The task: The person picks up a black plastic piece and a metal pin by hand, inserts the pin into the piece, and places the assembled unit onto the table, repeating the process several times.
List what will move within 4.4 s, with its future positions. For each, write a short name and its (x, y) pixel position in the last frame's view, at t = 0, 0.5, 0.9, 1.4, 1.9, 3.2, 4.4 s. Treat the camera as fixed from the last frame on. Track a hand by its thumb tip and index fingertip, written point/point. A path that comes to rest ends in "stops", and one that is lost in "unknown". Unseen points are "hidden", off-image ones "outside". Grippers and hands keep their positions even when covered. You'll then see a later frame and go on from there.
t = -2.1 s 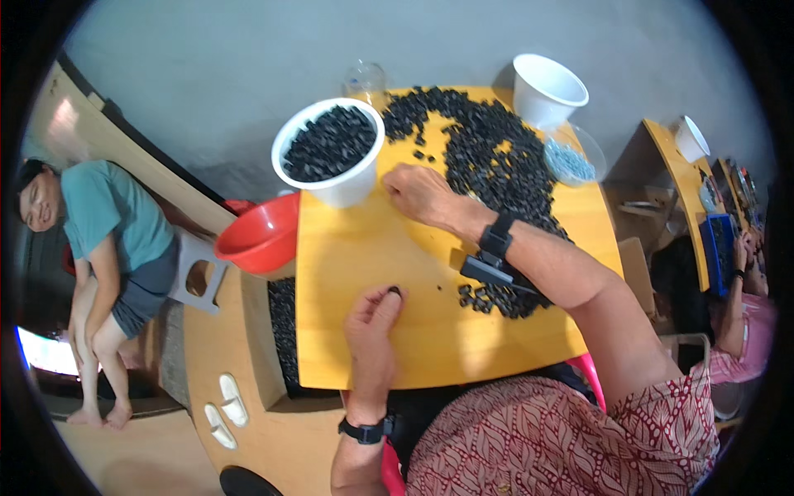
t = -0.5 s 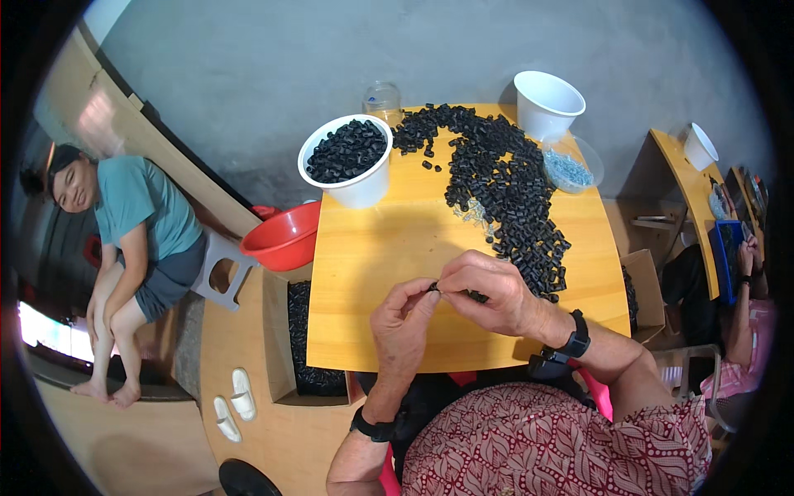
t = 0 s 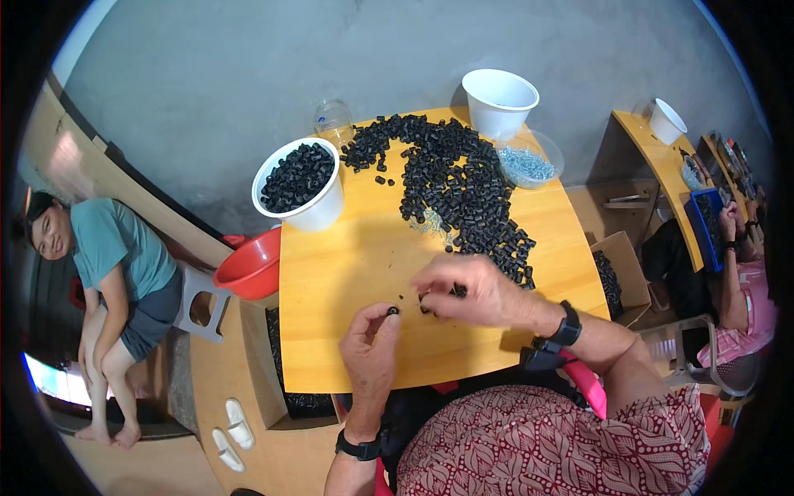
black plastic cap: (393, 311) (372, 316) (387, 317) (387, 316) (393, 312) (417, 298) (423, 299)
left hand: (394, 316)/(391, 308) (374, 319)/(372, 312) (387, 319)/(386, 313) (387, 320)/(385, 313) (392, 317)/(390, 309) (417, 305)/(414, 292) (425, 308)/(419, 292)
right hand: (430, 299)/(420, 286) (470, 234)/(465, 234) (453, 250)/(451, 246) (441, 267)/(439, 264) (435, 270)/(428, 264) (434, 295)/(432, 287) (435, 302)/(429, 294)

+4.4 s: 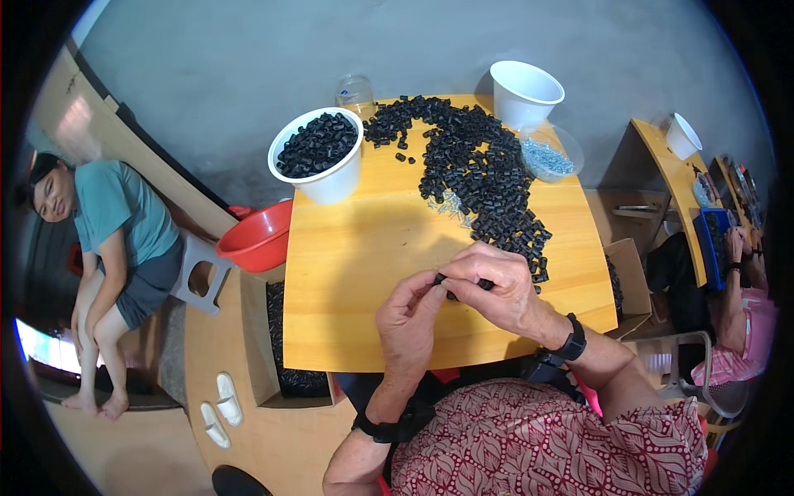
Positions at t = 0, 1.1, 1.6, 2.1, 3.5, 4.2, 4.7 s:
left hand: (440, 289)/(435, 272) (447, 287)/(448, 274) (449, 291)/(453, 279) (451, 288)/(452, 276) (331, 322)/(332, 311) (429, 290)/(423, 273) (428, 291)/(425, 276)
right hand: (452, 283)/(447, 273) (461, 292)/(458, 270) (459, 293)/(461, 272) (457, 290)/(469, 285) (460, 269)/(463, 264) (442, 289)/(436, 279) (441, 303)/(436, 285)

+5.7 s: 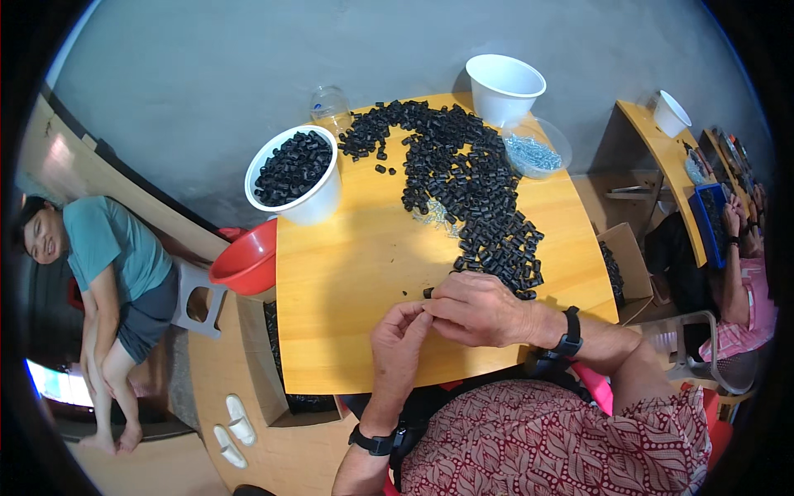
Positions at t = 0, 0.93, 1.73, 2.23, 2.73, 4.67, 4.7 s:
black plastic cap: hidden (407, 305) (404, 304) (403, 304) (402, 300) (384, 303) (383, 302)
left hand: (427, 314)/(429, 305) (406, 311)/(403, 303) (405, 310)/(402, 303) (403, 310)/(400, 300) (400, 307)/(397, 293) (383, 308)/(380, 300) (383, 308)/(381, 299)
right hand: (438, 323)/(437, 310) (422, 218)/(420, 214) (424, 237)/(415, 235) (429, 239)/(425, 235) (413, 301)/(407, 295) (407, 211)/(406, 208) (408, 214)/(407, 211)

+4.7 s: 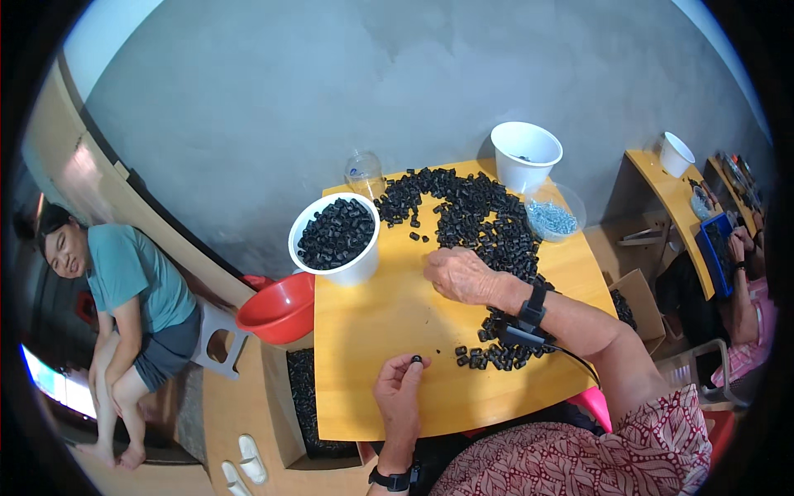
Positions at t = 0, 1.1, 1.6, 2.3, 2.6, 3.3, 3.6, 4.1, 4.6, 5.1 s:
black plastic cap: (417, 360) (425, 360) (435, 360) (440, 361) (443, 363) (442, 359) (442, 360) (446, 360) (451, 360) (411, 365)
left hand: (417, 365)/(415, 357) (423, 366)/(422, 356) (435, 367)/(432, 354) (439, 368)/(436, 354) (443, 368)/(440, 354) (439, 365)/(439, 354) (439, 365)/(438, 354) (445, 366)/(446, 352) (449, 366)/(452, 355) (409, 372)/(403, 355)
right hand: (439, 279)/(438, 275) (444, 366)/(431, 356) (457, 360)/(450, 350) (453, 365)/(445, 355) (460, 366)/(452, 358) (459, 376)/(449, 355) (455, 374)/(449, 355) (456, 369)/(461, 359) (462, 368)/(470, 364) (450, 369)/(446, 356)

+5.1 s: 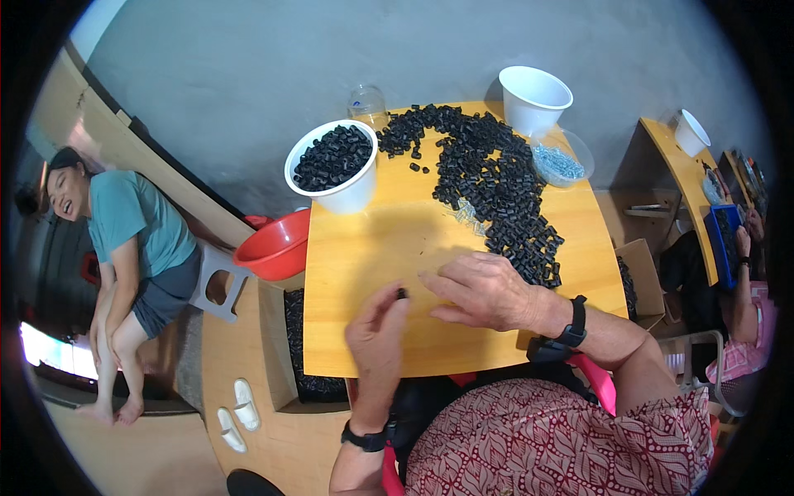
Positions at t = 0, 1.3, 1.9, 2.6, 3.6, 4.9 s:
black plastic cap: (414, 166) (414, 166) (414, 166) hidden (416, 203) (389, 271)
left hand: (399, 302)/(394, 283) (370, 259)/(350, 235) (407, 256)/(392, 233) (429, 179)/(429, 168) (415, 211)/(414, 203) (387, 272)/(390, 261)
right hand: (442, 301)/(438, 285) (453, 211)/(456, 209) (454, 217)/(457, 214) (502, 246)/(500, 238) (455, 200)/(456, 194) (464, 210)/(466, 209)

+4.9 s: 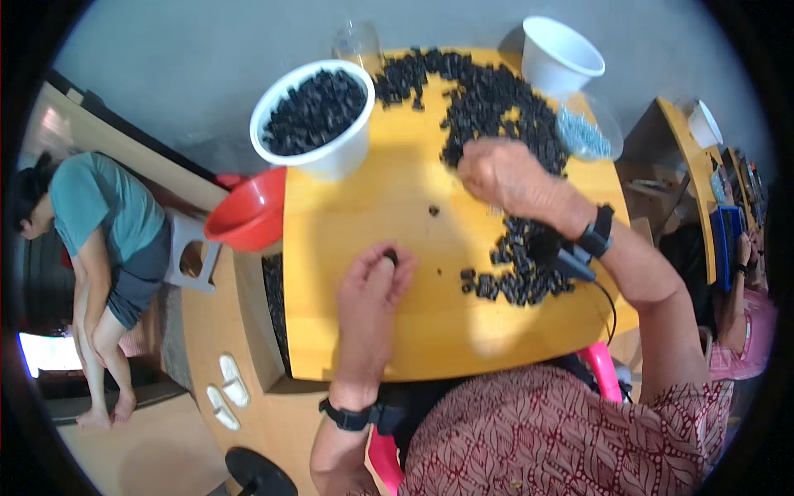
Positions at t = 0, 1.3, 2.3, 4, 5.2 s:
black plastic cap: (391, 257) (436, 282) (439, 291) (412, 276) (440, 281)
small black plastic insert: (434, 211) (434, 211) (434, 211) (429, 230) (444, 281)
left hand: (387, 255)/(390, 240) (435, 285)/(438, 268) (434, 294)/(439, 281) (411, 282)/(411, 268) (440, 285)/(438, 266)
right hand: (476, 178)/(478, 177) (451, 293)/(450, 279) (465, 308)/(461, 296) (443, 231)/(440, 225) (458, 287)/(449, 276)

